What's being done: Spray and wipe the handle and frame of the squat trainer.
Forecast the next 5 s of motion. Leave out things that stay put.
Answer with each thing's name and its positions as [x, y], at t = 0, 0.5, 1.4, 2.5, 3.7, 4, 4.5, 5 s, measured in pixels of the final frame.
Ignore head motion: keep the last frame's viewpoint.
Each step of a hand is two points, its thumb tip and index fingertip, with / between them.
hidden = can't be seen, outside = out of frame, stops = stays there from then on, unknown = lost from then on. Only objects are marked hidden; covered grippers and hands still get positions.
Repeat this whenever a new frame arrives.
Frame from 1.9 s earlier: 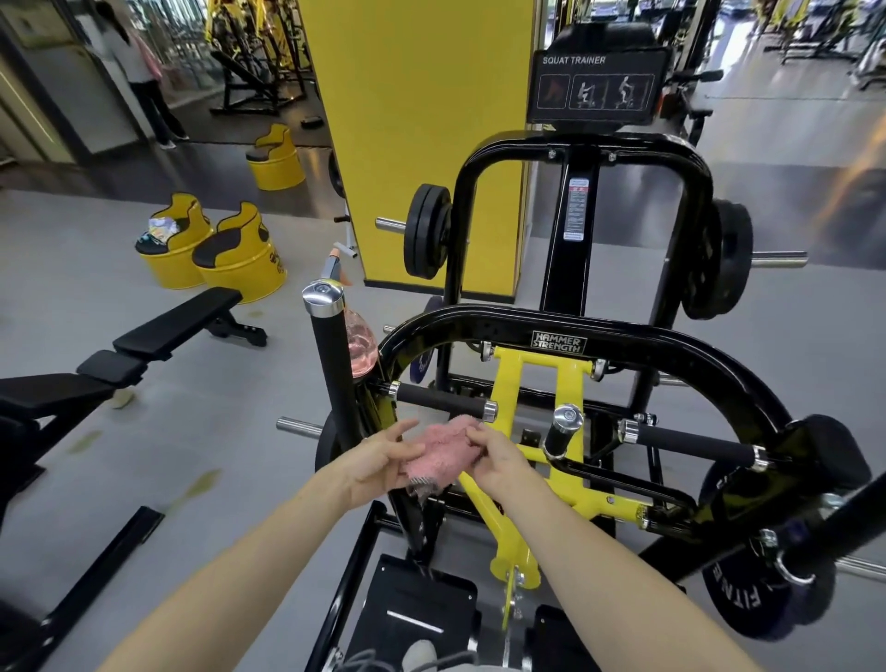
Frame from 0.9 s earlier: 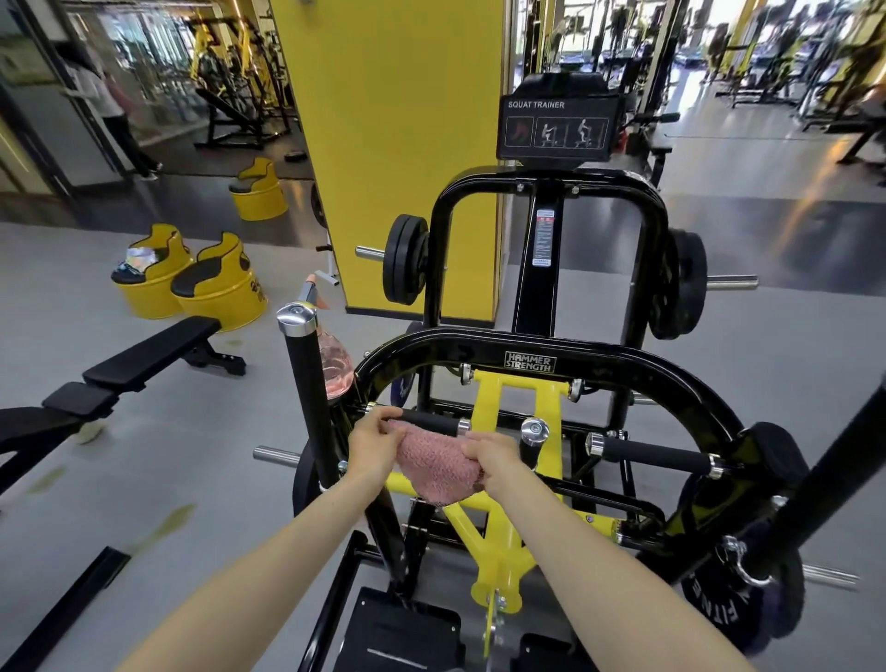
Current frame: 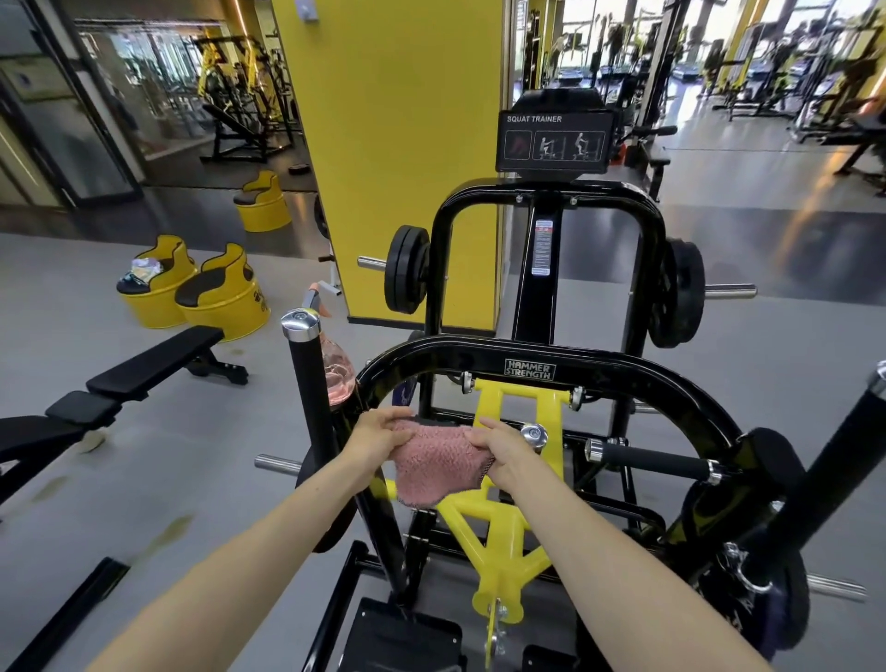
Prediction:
pink cleaning cloth: [438, 463] [434, 464] [443, 441] [440, 414] [382, 420] [452, 414] [380, 424] [448, 444]
left hand: [408, 434]/[413, 413] [406, 467]/[417, 442] [461, 467]/[452, 445] [445, 424]/[448, 418] [407, 419]/[406, 415] [473, 436]/[457, 419] [370, 444]/[365, 430] [443, 458]/[447, 444]
right hand: [461, 440]/[470, 420] [465, 451]/[458, 438] [449, 405]/[431, 442] [463, 440]/[468, 428] [460, 445]/[467, 433] [461, 434]/[464, 439] [462, 441]/[467, 432] [463, 441]/[463, 425]

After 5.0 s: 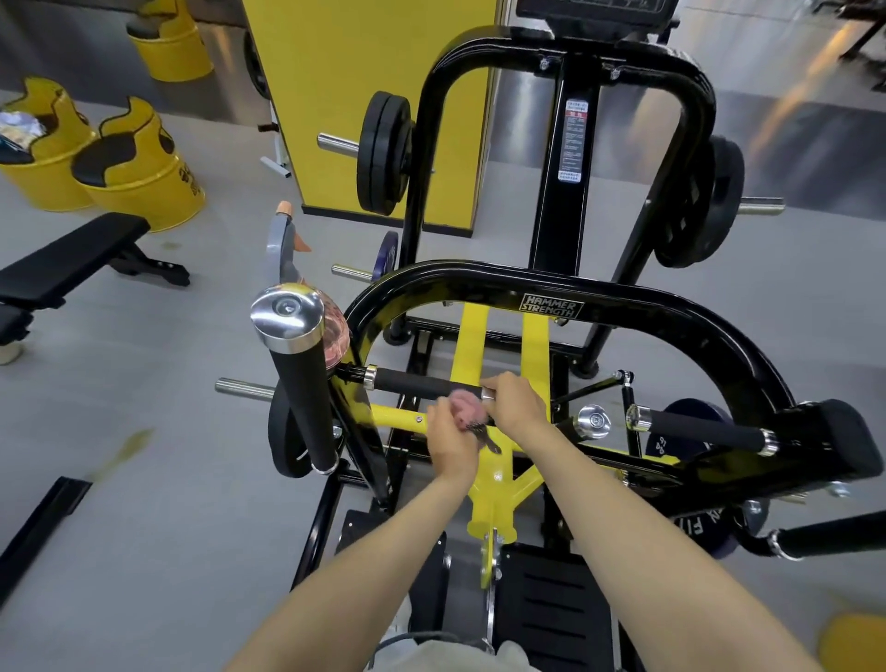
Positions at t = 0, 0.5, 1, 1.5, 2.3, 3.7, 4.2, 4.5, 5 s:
pink cleaning cloth: [469, 412] [473, 427] [417, 410] [403, 395] [494, 418] [394, 380] [350, 381] [357, 380] [371, 386]
left hand: [462, 427]/[470, 414] [472, 413]/[485, 409] [407, 409]/[413, 393] [395, 403]/[400, 382] [512, 395]/[496, 404] [375, 402]/[378, 377] [395, 362]/[389, 361] [379, 399]/[393, 378] [384, 397]/[369, 381]
right hand: [484, 404]/[481, 382] [486, 404]/[475, 394] [494, 406]/[478, 399] [494, 405]/[484, 387] [523, 410]/[531, 393] [455, 416]/[451, 367] [454, 391]/[441, 383] [451, 383]/[440, 376] [450, 385]/[434, 371]

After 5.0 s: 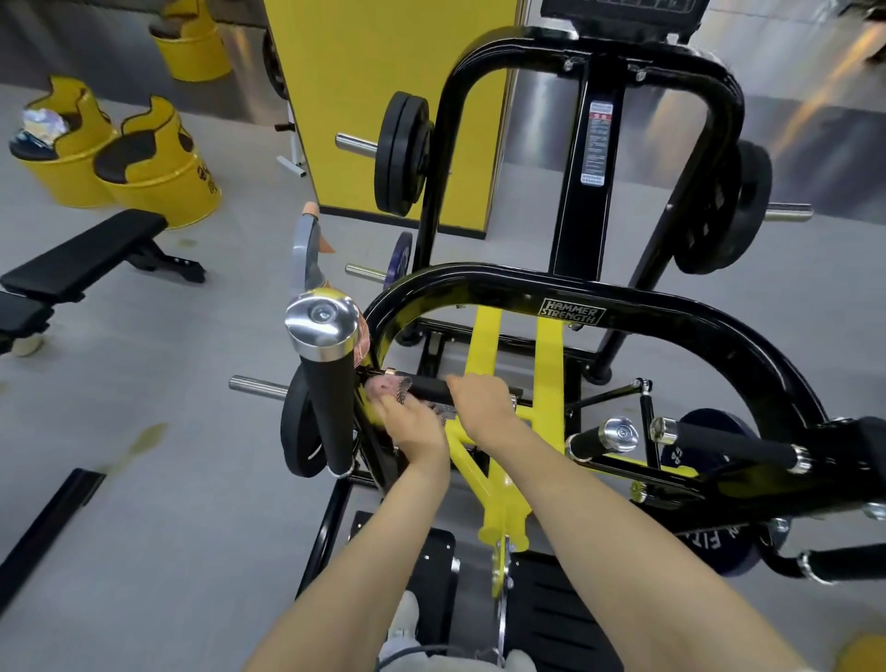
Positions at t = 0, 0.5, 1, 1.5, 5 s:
pink cleaning cloth: [389, 389] [401, 398] [406, 392] [397, 419] hidden
pink spray bottle with grey trigger: [327, 294] [327, 294] [327, 294] [327, 294] [433, 460]
left hand: [402, 401]/[387, 384] [383, 388]/[388, 373] [386, 386]/[393, 370] [385, 416]/[399, 401] unknown
right hand: [470, 391]/[454, 376] [466, 396]/[454, 374] [468, 390]/[452, 372] [466, 400]/[455, 383] [413, 409]/[418, 401]

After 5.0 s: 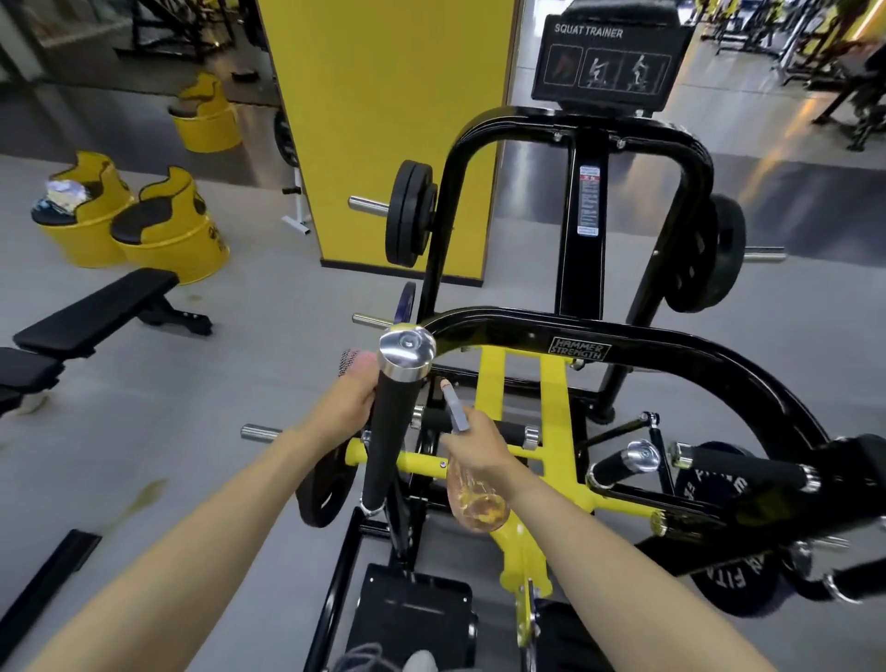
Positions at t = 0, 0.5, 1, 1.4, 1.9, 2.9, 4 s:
pink cleaning cloth: hidden [340, 396] [408, 357] [392, 361] [354, 395] [372, 355] [369, 407]
pink spray bottle with grey trigger: [473, 485] [495, 499] [502, 497] [498, 498] [487, 498] [460, 498] [466, 506]
right hand: [445, 442]/[450, 432] [454, 453]/[442, 414] [456, 453]/[448, 416] [457, 451]/[449, 424] [453, 457]/[447, 431] [451, 454]/[445, 430] [449, 455]/[438, 420]

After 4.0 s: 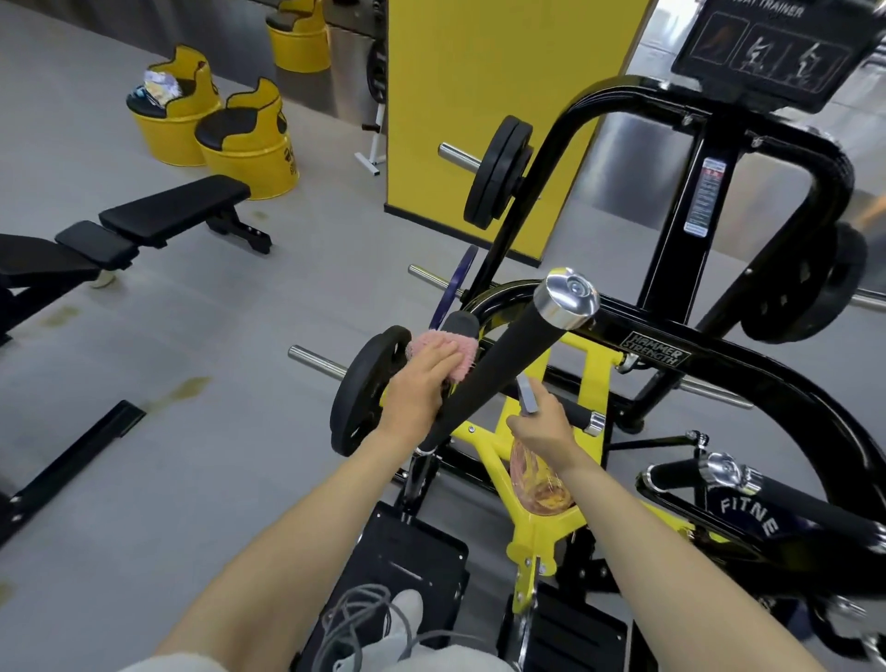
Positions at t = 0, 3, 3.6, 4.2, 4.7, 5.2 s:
pink cleaning cloth: [446, 353] hidden [488, 312] [466, 348] [479, 413] [493, 487]
pink spray bottle with grey trigger: [537, 470] [507, 449] [510, 452] [524, 466] [569, 549] [602, 596]
left hand: [442, 386]/[460, 351] [488, 342]/[491, 356] [495, 329]/[506, 337] [444, 361]/[449, 362] [410, 406]/[439, 405] [498, 498]/[493, 477]
right hand: [512, 419]/[508, 382] [497, 407]/[498, 358] [499, 410]/[496, 368] [506, 421]/[509, 372] [546, 497]/[541, 485] [568, 537]/[566, 513]

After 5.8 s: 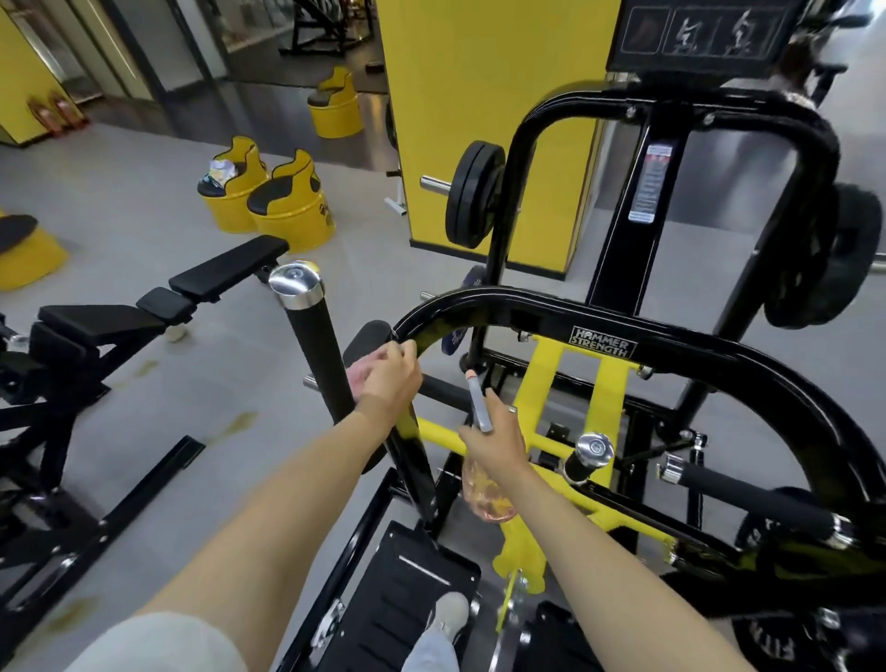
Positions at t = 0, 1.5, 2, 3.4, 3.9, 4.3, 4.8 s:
pink cleaning cloth: [363, 374] [409, 383] [422, 548] [325, 626] [322, 633] [333, 630] [313, 642]
pink spray bottle with grey trigger: [486, 477] [492, 552] [490, 652] outside outside outside [337, 671]
left hand: [396, 371]/[398, 363] [416, 435]/[418, 420] [400, 548]/[416, 535] [313, 617]/[331, 607] [314, 621]/[330, 609] [334, 615]/[340, 614] [311, 626]/[318, 626]
right hand: [464, 432]/[465, 419] [475, 488]/[469, 450] [473, 588]/[479, 581] outside/[381, 652] outside/[369, 668] [353, 663]/[360, 646] [350, 624]/[349, 624]

